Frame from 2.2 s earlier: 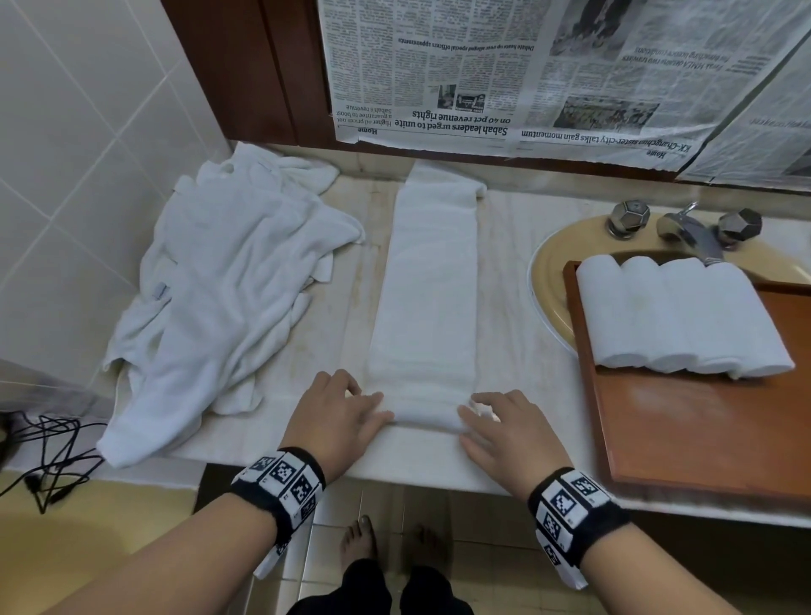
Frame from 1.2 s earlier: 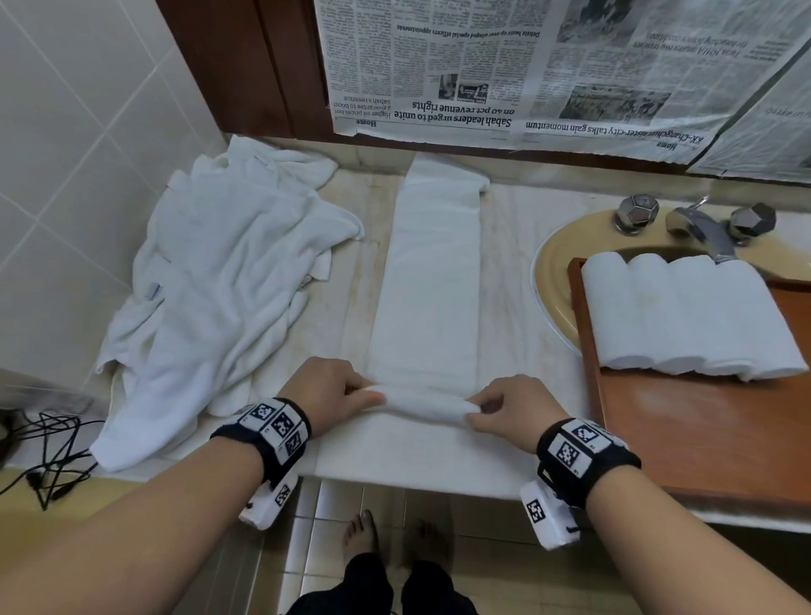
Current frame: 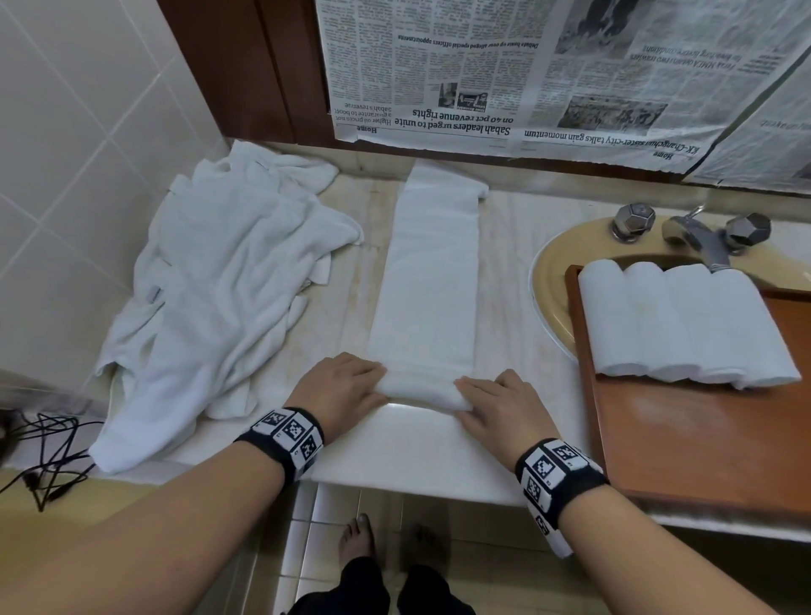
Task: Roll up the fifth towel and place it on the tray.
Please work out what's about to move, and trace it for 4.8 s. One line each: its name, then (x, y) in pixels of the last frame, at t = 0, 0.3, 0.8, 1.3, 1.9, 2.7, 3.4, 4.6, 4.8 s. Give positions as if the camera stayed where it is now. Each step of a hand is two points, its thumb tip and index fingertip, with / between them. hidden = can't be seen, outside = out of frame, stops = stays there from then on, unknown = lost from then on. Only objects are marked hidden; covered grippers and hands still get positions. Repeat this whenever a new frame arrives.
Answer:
left hand: (385, 398)/(378, 381) (386, 396)/(383, 385) (384, 363)/(366, 379) (391, 363)/(380, 370) (386, 394)/(376, 371) (384, 357)/(352, 380) (393, 351)/(383, 355) (381, 351)/(368, 363) (381, 341)/(359, 364)
right hand: (461, 419)/(458, 392) (468, 420)/(462, 406) (466, 394)/(473, 383) (468, 397)/(469, 385) (464, 396)/(464, 367) (466, 377)/(477, 369) (464, 395)/(468, 369) (460, 369)/(460, 360) (458, 361)/(473, 356)

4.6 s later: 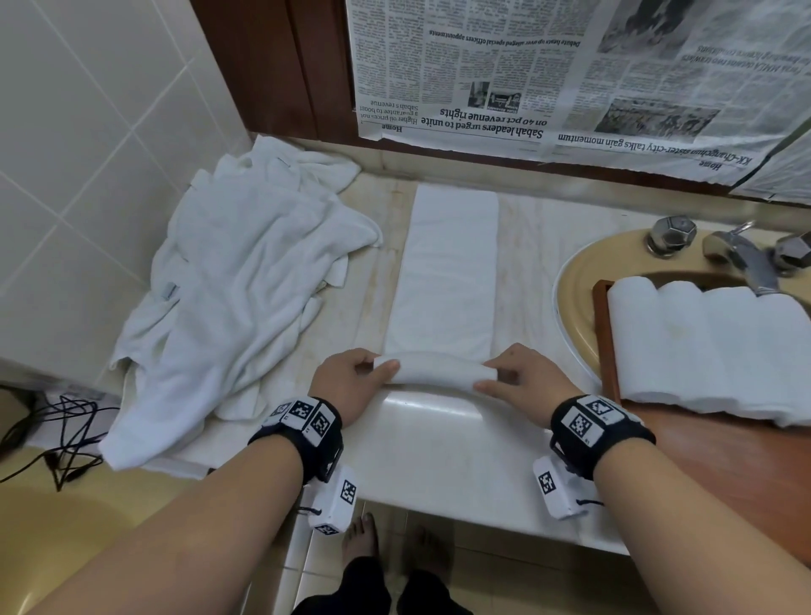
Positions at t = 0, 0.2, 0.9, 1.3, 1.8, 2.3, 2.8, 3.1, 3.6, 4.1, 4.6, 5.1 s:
white hand towel: (446, 302) (445, 298) (445, 301) (446, 318) (446, 314) (448, 310) (447, 312) (442, 331) (440, 334) (442, 324) (442, 325) (438, 356)
left hand: (393, 361)/(380, 372) (395, 350)/(371, 373) (408, 354)/(395, 350) (403, 385)/(390, 360) (395, 352)/(382, 349) (400, 329)/(373, 348) (404, 385)/(395, 347) (400, 392)/(387, 359) (396, 365)/(387, 362) (395, 334)/(360, 367) (399, 339)/(397, 340) (392, 403)/(386, 367)
right hand: (475, 385)/(476, 375) (474, 376)/(489, 371) (473, 389)/(482, 360) (470, 408)/(479, 374) (472, 377)/(484, 387) (478, 356)/(485, 349) (467, 385)/(483, 340) (472, 404)/(482, 373) (480, 387)/(484, 388) (484, 353)/(496, 376) (476, 367)/(480, 363) (472, 428)/(479, 387)

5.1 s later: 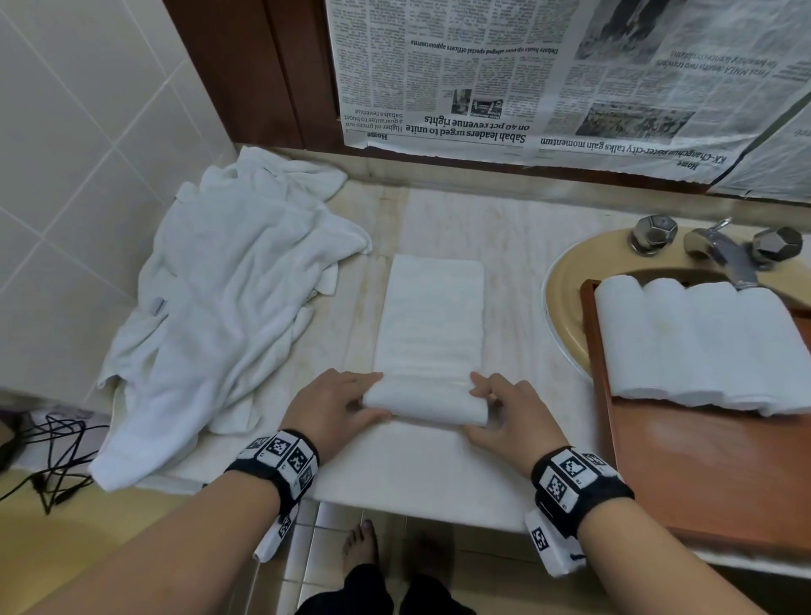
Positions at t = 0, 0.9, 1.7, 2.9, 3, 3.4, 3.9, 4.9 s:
white hand towel: (431, 361) (429, 357) (430, 353) (433, 355) (434, 353) (435, 346) (435, 354) (434, 391)
left hand: (388, 410)/(379, 374) (377, 371)/(353, 408) (396, 373)/(381, 351) (381, 352)/(365, 386) (382, 344)/(360, 386) (389, 328)/(357, 357) (407, 366)/(387, 347) (390, 393)/(364, 419)
right hand: (467, 431)/(473, 390) (466, 390)/(489, 410) (466, 405)/(470, 365) (467, 383)/(472, 377) (468, 373)/(480, 380) (472, 348)/(485, 344) (466, 399)/(477, 357) (472, 413)/(480, 394)

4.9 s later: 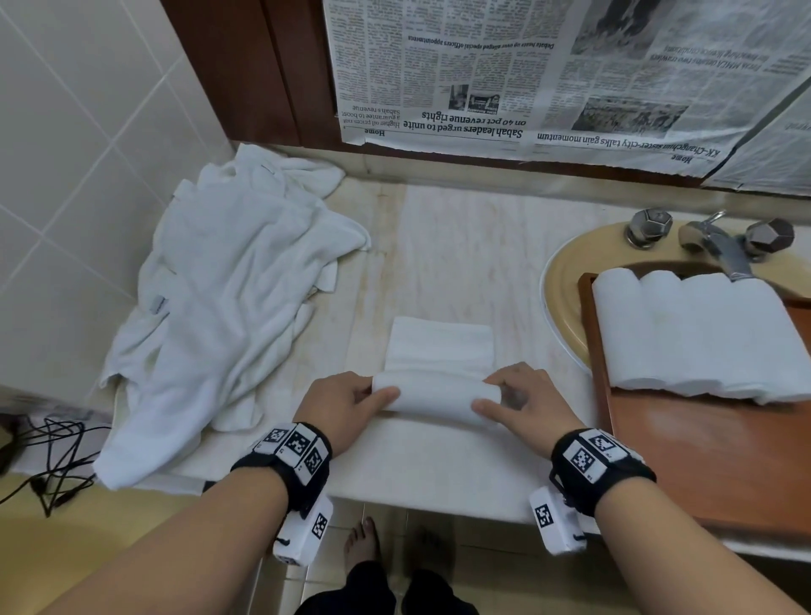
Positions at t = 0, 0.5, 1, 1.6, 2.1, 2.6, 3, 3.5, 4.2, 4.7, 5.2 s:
white hand towel: (436, 384) (439, 371) (441, 371) (444, 367) (447, 348) (449, 347) (447, 381) (449, 373) (456, 389) (630, 374) outside
left hand: (392, 387)/(367, 413) (398, 352)/(366, 383) (407, 376)/(392, 354) (401, 364)/(380, 387) (403, 322)/(377, 367) (405, 331)/(402, 328) (408, 384)/(396, 355) (409, 344)/(402, 367) (441, 318)/(432, 329) (691, 295)/(655, 286) outside
right hand: (474, 405)/(481, 386) (480, 368)/(491, 371) (477, 391)/(491, 361) (488, 379)/(497, 394) (490, 334)/(501, 363) (493, 342)/(497, 324) (483, 397)/(492, 363) (483, 369)/(486, 377) (480, 424)/(497, 419) (611, 457)/(647, 438) outside

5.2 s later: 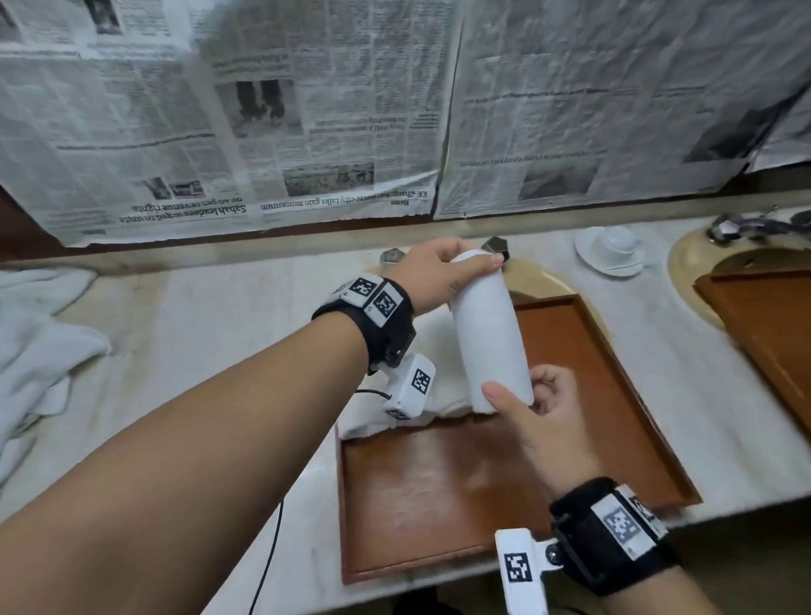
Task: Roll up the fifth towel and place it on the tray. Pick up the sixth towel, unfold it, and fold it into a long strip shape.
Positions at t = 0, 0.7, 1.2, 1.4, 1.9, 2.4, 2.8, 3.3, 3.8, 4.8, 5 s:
white hand towel: (489, 334) (530, 351) (529, 357) (527, 354) (523, 355) (526, 354) (529, 345) hidden hidden hidden hidden
white hand towel with small label: (32, 355) (32, 355) (32, 355) (32, 355) (32, 355) (32, 355) (32, 355) (32, 355) (32, 355) (39, 359) (73, 324)
left hand: (504, 261)/(487, 268) (542, 286)/(514, 294) (533, 297)/(511, 299) (524, 289)/(505, 292) (522, 295)/(498, 296) (529, 286)/(506, 291) (433, 324)/(433, 331) outside outside outside outside
right hand: (486, 392)/(523, 373) (547, 365)/(554, 352) (541, 370)/(547, 356) (538, 366)/(541, 358) (553, 365)/(551, 355) (553, 362)/(554, 353) (539, 368)/(548, 340) (103, 401)/(96, 344) outside outside outside

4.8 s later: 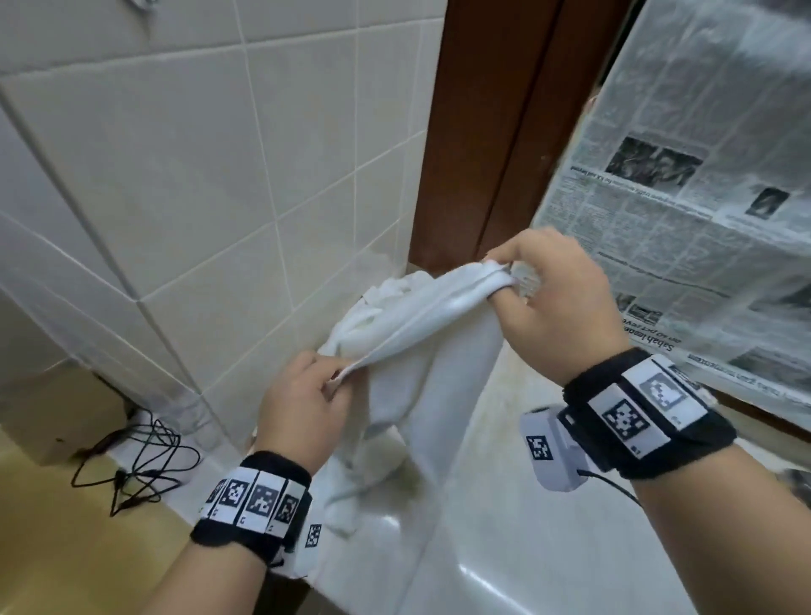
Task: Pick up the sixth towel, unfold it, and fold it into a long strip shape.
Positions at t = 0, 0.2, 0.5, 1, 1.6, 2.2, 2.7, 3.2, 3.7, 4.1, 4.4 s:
white hand towel with small label: (424, 355) (475, 351) (585, 344) (559, 522) (592, 595) outside outside outside outside outside (535, 574)
left hand: (349, 385)/(358, 377) (390, 367)/(392, 368) (410, 354)/(409, 365) unknown
right hand: (503, 282)/(493, 270) (639, 249)/(638, 244) outside unknown

